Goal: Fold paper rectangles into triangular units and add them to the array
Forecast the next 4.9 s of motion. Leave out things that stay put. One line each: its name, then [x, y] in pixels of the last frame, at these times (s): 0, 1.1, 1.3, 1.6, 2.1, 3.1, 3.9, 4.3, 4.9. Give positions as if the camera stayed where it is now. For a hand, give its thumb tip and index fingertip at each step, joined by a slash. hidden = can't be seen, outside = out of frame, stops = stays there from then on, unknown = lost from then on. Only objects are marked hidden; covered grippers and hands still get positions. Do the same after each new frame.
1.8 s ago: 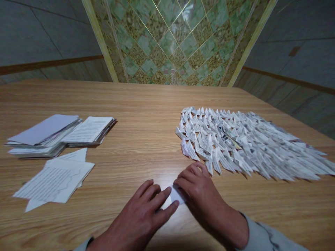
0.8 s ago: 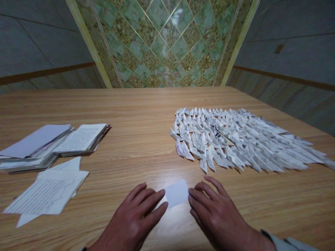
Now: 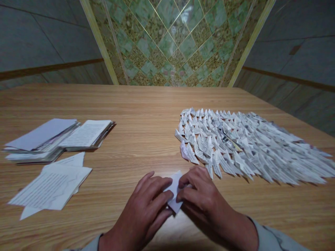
left hand: [170, 206]/[174, 198] [165, 208]/[175, 208] [166, 207]/[178, 204] [167, 207]/[180, 204] [170, 211]/[181, 203] [168, 208]/[179, 204] [166, 196]/[173, 196] [168, 198]/[169, 203] [173, 192]/[168, 194]
right hand: [178, 195]/[178, 201] [182, 191]/[185, 193] [183, 191]/[185, 192] [182, 191]/[185, 192] [181, 191]/[184, 191] [190, 200]/[194, 204] [180, 200]/[181, 201] [179, 198]/[181, 203] [177, 200]/[179, 204]

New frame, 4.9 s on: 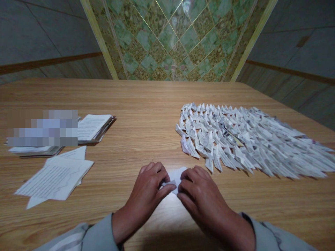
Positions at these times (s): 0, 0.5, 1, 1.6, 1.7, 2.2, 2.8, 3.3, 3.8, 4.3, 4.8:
small folded white paper: [174, 180] [174, 180] [172, 179] [174, 179] [174, 178] [174, 182] [175, 182] [174, 179] [171, 180] [169, 187] [173, 184]
left hand: [173, 184]/[169, 186] [173, 185]/[166, 185] [175, 185]/[167, 179] [174, 197]/[180, 189] [173, 201]/[180, 189] [167, 206]/[178, 196] [163, 186]/[174, 179] [175, 187]/[175, 168] [171, 183]/[172, 190] [160, 183]/[168, 189] [172, 199]/[170, 197]
right hand: [178, 192]/[179, 195] [178, 195]/[180, 192] [178, 193]/[178, 190] [179, 191]/[179, 183] [179, 192]/[178, 183] [179, 189]/[180, 183] [178, 187]/[175, 174] [177, 186]/[180, 186] [178, 180]/[177, 187] [175, 187]/[179, 190] [176, 197]/[178, 193]

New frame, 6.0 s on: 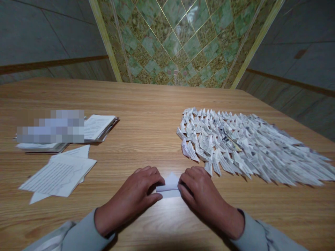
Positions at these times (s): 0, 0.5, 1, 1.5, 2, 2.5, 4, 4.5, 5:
left hand: [158, 194]/[162, 191] [161, 185]/[159, 189] [160, 185]/[158, 188] [168, 189]/[170, 193] [171, 184]/[183, 176] [172, 184]/[173, 174] [173, 191]/[175, 188] [164, 183]/[168, 172] [169, 193]/[167, 195]
right hand: [180, 185]/[182, 189] [180, 184]/[181, 188] [181, 184]/[181, 185] [183, 179]/[182, 183] [178, 187]/[181, 182] [178, 188]/[180, 189] [165, 213]/[170, 189] [182, 176]/[181, 182] [177, 190]/[180, 192]

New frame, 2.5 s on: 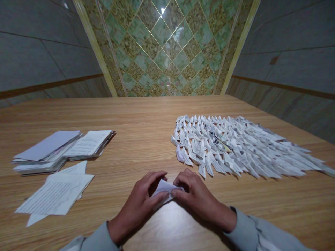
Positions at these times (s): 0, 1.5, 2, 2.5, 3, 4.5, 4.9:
left hand: [167, 190]/[168, 180] [167, 195]/[170, 193] [159, 190]/[162, 178] [166, 199]/[164, 202] [163, 195]/[162, 200] [168, 190]/[165, 195] [166, 189]/[163, 192]
right hand: [174, 193]/[175, 194] [160, 217]/[165, 194] [175, 180]/[175, 187] [173, 196]/[176, 197] [175, 189]/[179, 192] [168, 189]/[172, 194] [173, 185]/[177, 193]

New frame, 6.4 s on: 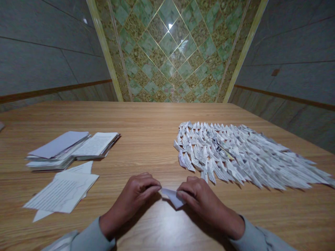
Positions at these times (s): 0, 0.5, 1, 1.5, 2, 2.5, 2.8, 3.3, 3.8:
small folded white paper: [173, 198] [167, 199] [164, 196] [171, 189] [165, 191] [166, 195] stops
left hand: [160, 185]/[160, 193] [166, 188]/[162, 200] [162, 184]/[159, 195] [168, 197]/[168, 198] [171, 196]/[172, 193] [169, 194]/[171, 194] [164, 197]/[170, 184] [166, 199]/[168, 182] [166, 197]/[170, 181]
right hand: [177, 191]/[179, 202] [168, 196]/[169, 210] [173, 194]/[177, 215] [173, 194]/[171, 194] [167, 210]/[162, 189] [167, 200]/[164, 189] [174, 198]/[165, 187] [172, 198]/[164, 188] [173, 197]/[164, 184]

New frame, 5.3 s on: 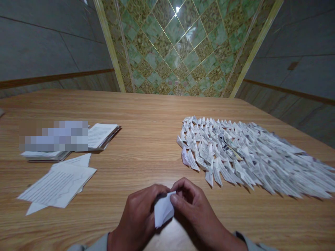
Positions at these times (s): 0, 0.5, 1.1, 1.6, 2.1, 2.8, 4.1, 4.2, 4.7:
small folded white paper: [164, 209] [169, 205] [171, 205] [171, 200] [170, 202] [174, 192] [168, 200] [168, 202] [171, 196]
left hand: [168, 201]/[172, 199] [170, 193]/[170, 199] [167, 187]/[168, 196] [171, 193]/[170, 199] [166, 189]/[168, 195] [167, 190]/[167, 187] [167, 194]/[168, 182] [168, 193]/[167, 182] [165, 190]/[163, 180]
right hand: [170, 195]/[172, 196] [174, 191]/[174, 193] [175, 191]/[177, 198] [174, 191]/[176, 196] [173, 192]/[176, 199] [178, 184]/[178, 191] [176, 195]/[171, 199] [175, 196]/[170, 199] [180, 187]/[177, 179]

